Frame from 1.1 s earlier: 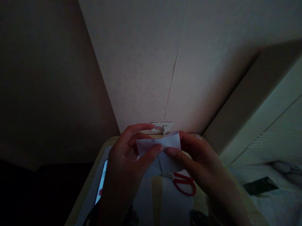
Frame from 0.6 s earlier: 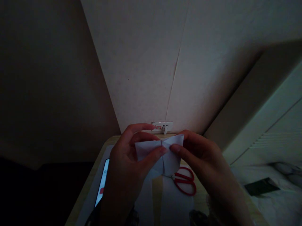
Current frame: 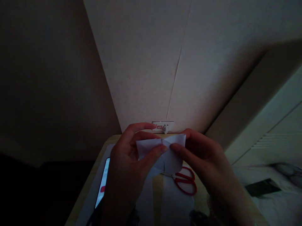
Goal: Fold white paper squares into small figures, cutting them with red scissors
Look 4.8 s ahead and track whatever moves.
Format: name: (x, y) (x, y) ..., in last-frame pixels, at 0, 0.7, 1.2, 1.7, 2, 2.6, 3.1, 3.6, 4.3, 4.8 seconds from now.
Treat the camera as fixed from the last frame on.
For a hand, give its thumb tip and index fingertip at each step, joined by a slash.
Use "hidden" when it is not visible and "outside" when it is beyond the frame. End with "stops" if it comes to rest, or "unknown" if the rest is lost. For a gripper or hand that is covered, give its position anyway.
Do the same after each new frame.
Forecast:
creased white paper square: (162, 154) (165, 161) (158, 159) (145, 153) (146, 151) (169, 164) (174, 146) (169, 142) (167, 150) (160, 141)
left hand: (168, 142)/(155, 129) (168, 144)/(158, 134) (160, 140)/(147, 131) (151, 115)/(140, 109) (141, 135)/(125, 125) (168, 146)/(159, 135) (169, 136)/(148, 115) (171, 146)/(160, 118) (163, 143)/(165, 124) (161, 152)/(158, 118)
right hand: (168, 145)/(172, 150) (172, 141)/(178, 152) (169, 142)/(177, 154) (161, 149)/(167, 164) (163, 148)/(169, 164) (177, 137)/(180, 157) (191, 128)/(190, 141) (184, 132)/(188, 134) (179, 136)/(186, 131) (180, 135)/(189, 132)

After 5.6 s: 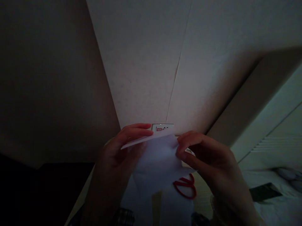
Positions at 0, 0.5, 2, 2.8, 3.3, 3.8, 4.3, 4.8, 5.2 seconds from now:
creased white paper square: (157, 160) (155, 150) (168, 155) (161, 146) (164, 149) (168, 156) (168, 158) (164, 154) (165, 154)
right hand: (175, 149)/(181, 153) (173, 152)/(176, 142) (177, 145)/(181, 130) (174, 142)/(176, 139) (174, 144)/(175, 145) (172, 151)/(174, 138) (172, 148)/(180, 128) (178, 140)/(183, 145) (179, 139)/(184, 150)

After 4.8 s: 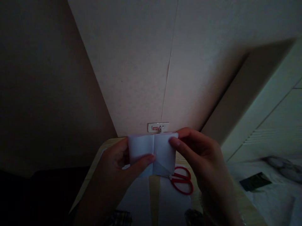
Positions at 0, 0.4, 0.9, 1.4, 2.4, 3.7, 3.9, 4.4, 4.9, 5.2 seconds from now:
creased white paper square: (153, 155) (153, 154) (150, 157) (149, 158) (152, 164) (155, 166) (154, 170) (169, 168) (151, 153) (145, 144)
left hand: (155, 155)/(149, 152) (152, 150)/(147, 149) (133, 139)/(136, 153) (132, 139)/(134, 143) (147, 142)/(151, 131) (151, 153)/(154, 162) (143, 153)/(144, 164) (144, 144)/(144, 140) (144, 144)/(145, 145) (140, 140)/(136, 136)
right hand: (166, 139)/(171, 144) (168, 138)/(172, 149) (167, 137)/(171, 149) (166, 140)/(172, 151) (161, 146)/(163, 147) (166, 144)/(169, 153) (171, 140)/(174, 151) (186, 134)/(189, 145) (181, 132)/(176, 136) (170, 139)/(169, 147)

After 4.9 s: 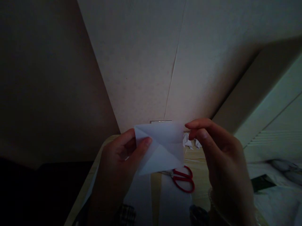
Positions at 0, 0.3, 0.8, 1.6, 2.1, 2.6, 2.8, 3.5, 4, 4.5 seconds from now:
creased white paper square: (159, 147) (154, 138) (155, 137) (154, 139) (156, 140) (156, 141) (156, 142) (156, 140) (157, 142) (160, 146)
left hand: (152, 137)/(153, 139) (148, 133)/(145, 129) (151, 132)/(143, 127) (155, 133)/(134, 123) (158, 133)/(130, 114) (158, 134)/(134, 113) (155, 133)/(133, 114) (155, 135)/(134, 116) (156, 136)/(163, 130) (161, 136)/(168, 134)
right hand: (192, 127)/(186, 131) (180, 133)/(179, 141) (179, 133)/(180, 140) (172, 136)/(174, 141) (173, 136)/(176, 145) (175, 135)/(178, 144) (174, 135)/(176, 145) (176, 135)/(176, 147) (178, 132)/(177, 146) (179, 131)/(177, 148)

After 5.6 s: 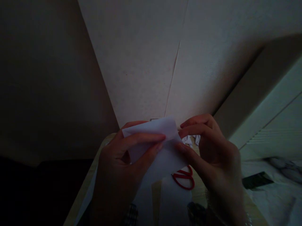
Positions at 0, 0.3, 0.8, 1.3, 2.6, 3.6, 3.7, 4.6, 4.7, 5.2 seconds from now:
left hand: (161, 142)/(165, 140) (162, 144)/(164, 145) (157, 139)/(159, 145) (156, 139)/(158, 139) (159, 142)/(163, 144) (155, 140)/(157, 137) (156, 140)/(157, 137) (158, 142)/(160, 139) (159, 143)/(161, 141) (161, 146)/(163, 147)
right hand: (172, 141)/(176, 139) (168, 141)/(174, 144) (173, 139)/(176, 131) (176, 139)/(177, 140) (168, 140)/(180, 143) (174, 138)/(176, 139) (175, 136)/(176, 136) (170, 143)/(175, 145) (169, 144)/(173, 145) (169, 142)/(170, 141)

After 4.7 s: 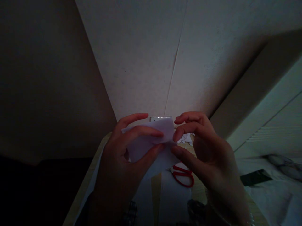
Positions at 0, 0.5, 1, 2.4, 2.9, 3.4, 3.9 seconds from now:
creased white paper square: (154, 148) (155, 149) (167, 131) (168, 126) (172, 126) (173, 131) (172, 133)
left hand: (159, 141)/(160, 138) (161, 144)/(163, 145) (154, 134)/(144, 130) (154, 132)/(160, 133) (166, 142)/(168, 137) (164, 143)/(170, 137) (167, 140)/(168, 134)
right hand: (169, 142)/(173, 142) (168, 140)/(170, 139) (185, 127)/(187, 128) (174, 133)/(167, 129) (174, 130)/(172, 127) (175, 130)/(171, 130) (174, 129)/(171, 133)

